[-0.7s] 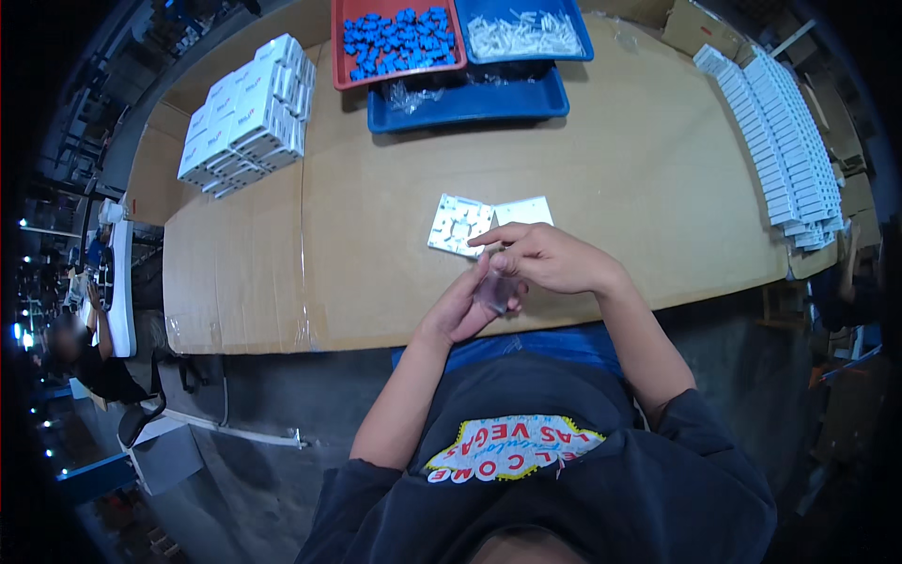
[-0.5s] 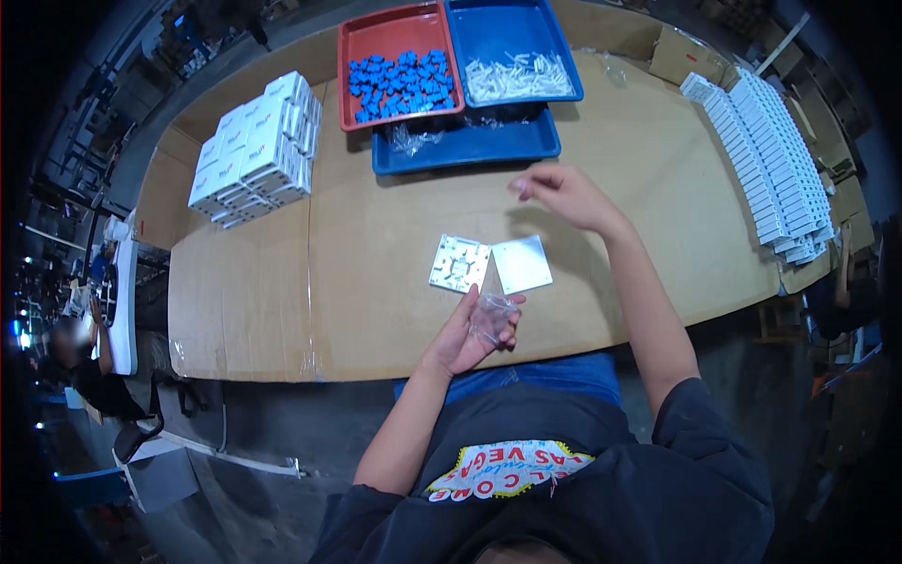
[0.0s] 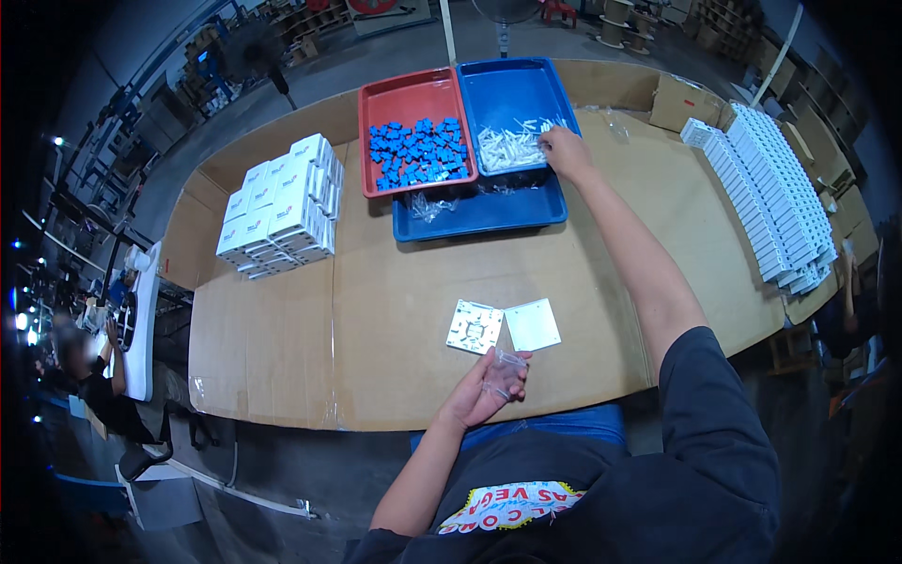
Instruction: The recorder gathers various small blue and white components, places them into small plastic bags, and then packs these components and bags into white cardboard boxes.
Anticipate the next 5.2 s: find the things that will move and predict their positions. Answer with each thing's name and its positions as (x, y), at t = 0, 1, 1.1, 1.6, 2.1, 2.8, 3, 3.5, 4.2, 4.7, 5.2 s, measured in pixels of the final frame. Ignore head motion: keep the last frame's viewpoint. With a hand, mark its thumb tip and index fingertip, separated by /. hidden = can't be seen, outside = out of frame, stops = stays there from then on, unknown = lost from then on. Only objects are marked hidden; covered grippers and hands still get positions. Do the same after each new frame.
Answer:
small white plastic wall plug: hidden (560, 144) (568, 157) (546, 283) (524, 329) (511, 359) (511, 363) (509, 375) (505, 390) stops
right hand: (547, 144)/(542, 140) (572, 146)/(567, 136) (576, 159)/(569, 151) (553, 285)/(543, 277) (527, 328)/(520, 323) (520, 364)/(517, 361) (520, 369)/(519, 370) (497, 359)/(493, 371) (494, 362)/(510, 378) (515, 287)/(509, 290) (551, 142)/(546, 139)

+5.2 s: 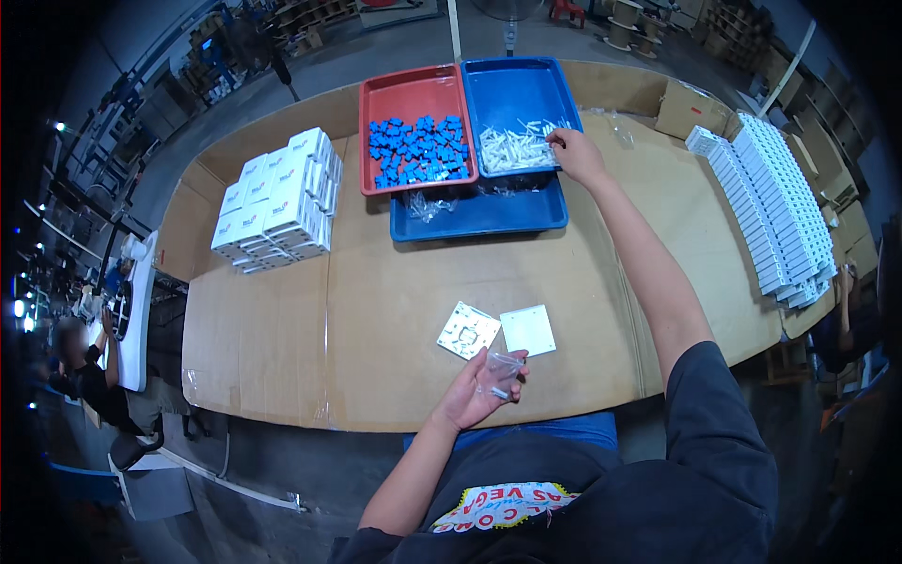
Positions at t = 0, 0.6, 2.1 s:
small white plastic wall plug: hidden (524, 126) (527, 336)
right hand: (554, 144)/(549, 141) (537, 141)/(532, 138) (532, 333)/(528, 327)

